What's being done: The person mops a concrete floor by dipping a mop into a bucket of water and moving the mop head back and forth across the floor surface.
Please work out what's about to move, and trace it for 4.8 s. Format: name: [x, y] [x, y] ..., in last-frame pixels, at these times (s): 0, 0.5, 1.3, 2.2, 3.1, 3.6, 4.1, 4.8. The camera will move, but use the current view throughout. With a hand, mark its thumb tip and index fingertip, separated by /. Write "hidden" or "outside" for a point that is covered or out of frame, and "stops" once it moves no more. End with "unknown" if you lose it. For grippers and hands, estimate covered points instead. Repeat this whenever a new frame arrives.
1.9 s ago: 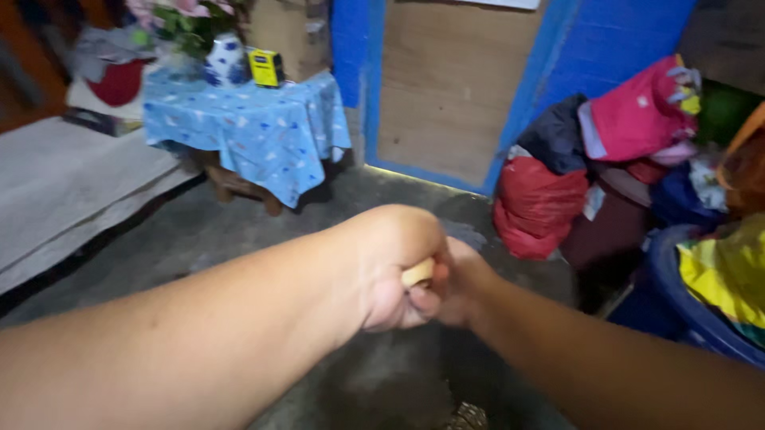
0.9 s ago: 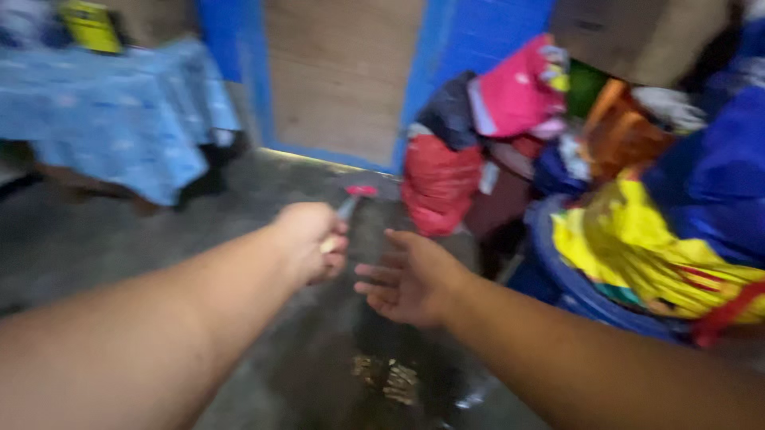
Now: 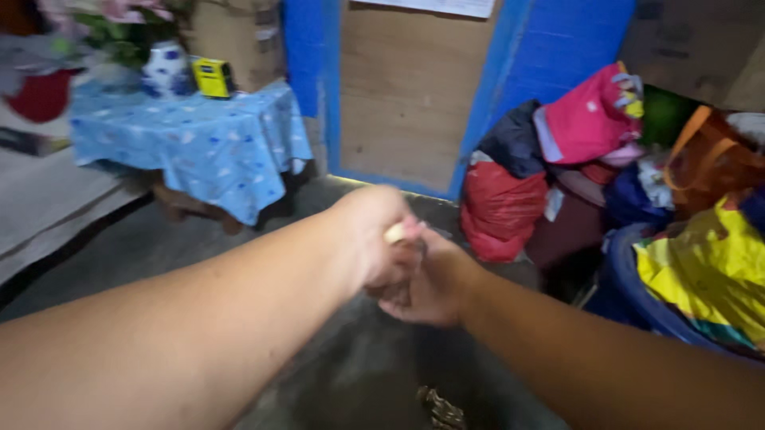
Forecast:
string mop with grey and red handle: [399, 233] [401, 203] [382, 278] outside hidden hidden outside hidden
left hand: [409, 223]/[406, 218] [380, 224]/[382, 227] [310, 339]/[304, 350] outside unknown
right hand: [412, 221]/[380, 248] [477, 225]/[458, 251] [463, 368]/[445, 373] outside unknown

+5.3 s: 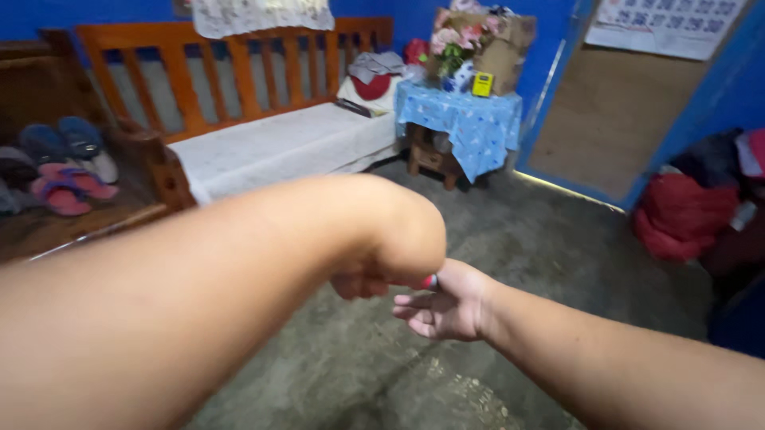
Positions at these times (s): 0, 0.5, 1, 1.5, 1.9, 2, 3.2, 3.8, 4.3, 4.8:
string mop with grey and red handle: [432, 282] [526, 235] [583, 207] [604, 181] [616, 165] [616, 164] [571, 148] [642, 154] [608, 165] [622, 155]
left hand: [415, 284]/[402, 288] [535, 262]/[534, 277] [559, 220]/[561, 227] [595, 186]/[587, 190] [616, 158]/[610, 169] [620, 158]/[614, 168] [581, 166]/[572, 156] [626, 166]/[614, 173] [587, 174]/[586, 180] [578, 159]/[578, 159]
right hand: [411, 265]/[399, 284] [553, 212]/[512, 236] [590, 173]/[543, 195] [619, 140]/[578, 152] [644, 139]/[611, 168] [644, 139]/[615, 171] [571, 137]/[555, 135] [621, 163]/[595, 179] [680, 182]/[652, 208] [571, 142]/[563, 149]

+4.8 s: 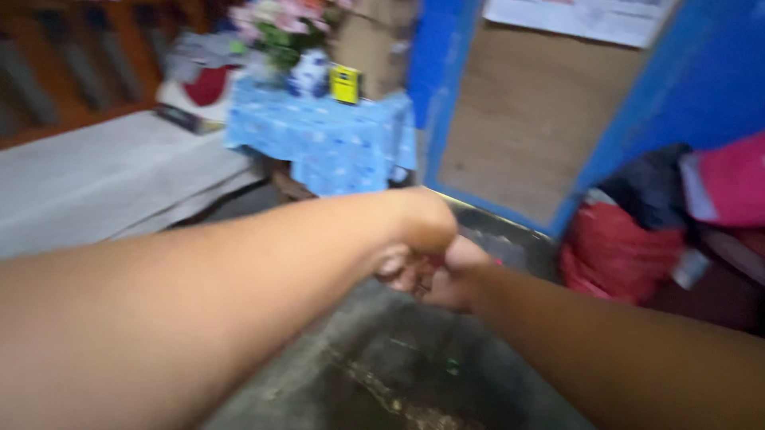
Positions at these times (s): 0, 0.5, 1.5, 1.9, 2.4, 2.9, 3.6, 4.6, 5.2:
string mop with grey and red handle: [493, 254] [467, 230] [422, 185] [440, 191] [423, 210] [349, 209] [452, 195] [276, 209] [385, 195]
left hand: [429, 253]/[425, 258] [236, 271]/[224, 281] [399, 182]/[398, 174] [410, 210]/[410, 207] [350, 258]/[360, 229] [313, 210]/[320, 189] [424, 215]/[421, 215] [205, 226]/[220, 208] [330, 258]/[334, 238]
right hand: [409, 231]/[395, 244] [260, 239]/[254, 251] [427, 207]/[417, 238] [458, 220]/[444, 243] [383, 210]/[361, 214] [378, 200]/[339, 237] [494, 233]/[464, 264] [258, 182]/[244, 211] [326, 210]/[303, 210]

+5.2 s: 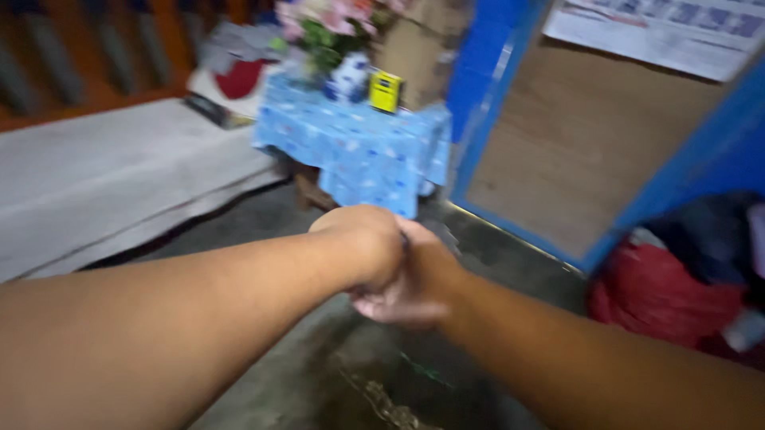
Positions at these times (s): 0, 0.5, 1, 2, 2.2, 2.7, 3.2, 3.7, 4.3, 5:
string mop with grey and red handle: [430, 234] [435, 212] [400, 229] [414, 222] [428, 212] [390, 211] [325, 250] [348, 245] [381, 219] [295, 269]
left hand: [364, 299]/[369, 274] [418, 217]/[407, 215] [339, 237]/[351, 236] [387, 269]/[384, 242] [382, 226]/[385, 219] [336, 232]/[348, 222] [249, 235]/[254, 237] [281, 278]/[291, 260] [326, 235]/[328, 229] [202, 249]/[214, 244]
right hand: [367, 248]/[339, 241] [501, 248]/[472, 288] [418, 228]/[401, 270] [411, 226]/[384, 258] [473, 249]/[452, 284] [476, 258]/[453, 289] [377, 223]/[356, 264] [359, 235]/[343, 255] [461, 262]/[446, 288] [321, 247]/[311, 266]

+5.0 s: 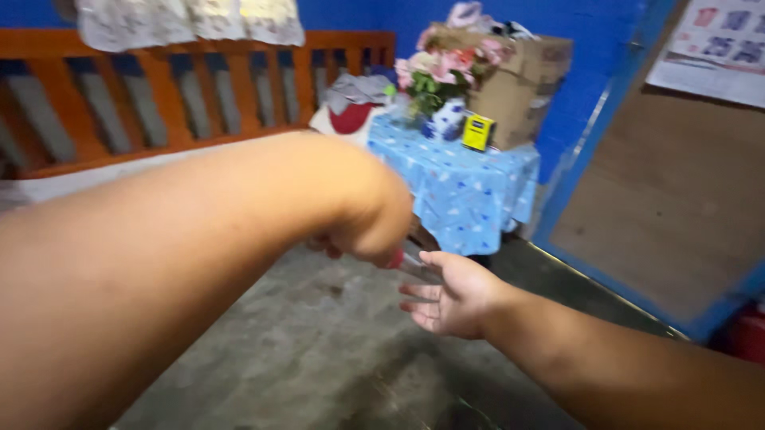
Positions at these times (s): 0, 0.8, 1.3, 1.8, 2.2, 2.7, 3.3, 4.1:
string mop with grey and red handle: [412, 265] [473, 256] [458, 261] [351, 330] outside [300, 339] [469, 327] outside
left hand: [351, 238]/[354, 237] [411, 266]/[411, 265] [402, 302]/[400, 299] [266, 368]/[257, 353] outside [231, 400]/[253, 349] [387, 367]/[397, 349] unknown
right hand: [424, 256]/[410, 273] [487, 311]/[474, 326] [495, 327]/[483, 342] [350, 282]/[366, 291] [50, 335]/[68, 399] [314, 305]/[307, 319] [427, 365]/[404, 323] outside

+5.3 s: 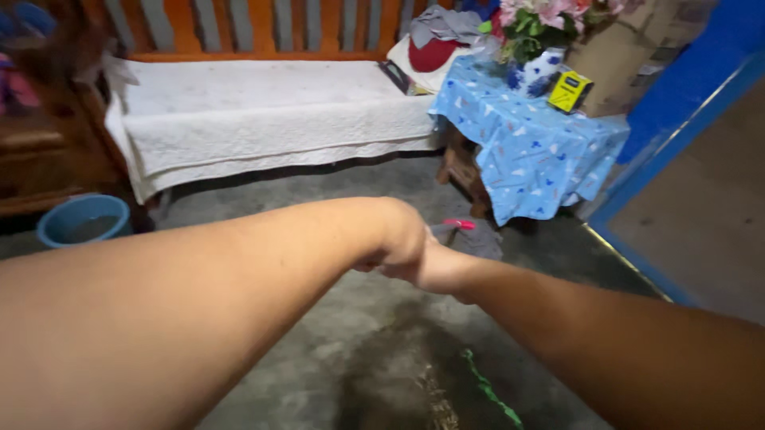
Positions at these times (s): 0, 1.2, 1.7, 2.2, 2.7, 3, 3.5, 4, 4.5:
string mop with grey and red handle: [449, 229] [387, 195] [398, 178] [371, 185] [242, 208] [209, 209] [374, 168] [364, 148] [299, 131]
left hand: [419, 273]/[397, 269] [331, 222]/[316, 223] [352, 203]/[344, 204] [292, 214]/[290, 216] [164, 223]/[196, 223] [169, 216]/[110, 235] [365, 208]/[345, 211] [332, 163]/[327, 168] [269, 128]/[261, 137]
right hand: [382, 270]/[375, 249] [322, 234]/[340, 184] [390, 235]/[406, 206] [365, 208]/[384, 229] [252, 200]/[252, 201] [220, 202]/[224, 202] [356, 158]/[324, 197] [393, 169]/[385, 212] [288, 119]/[288, 148]

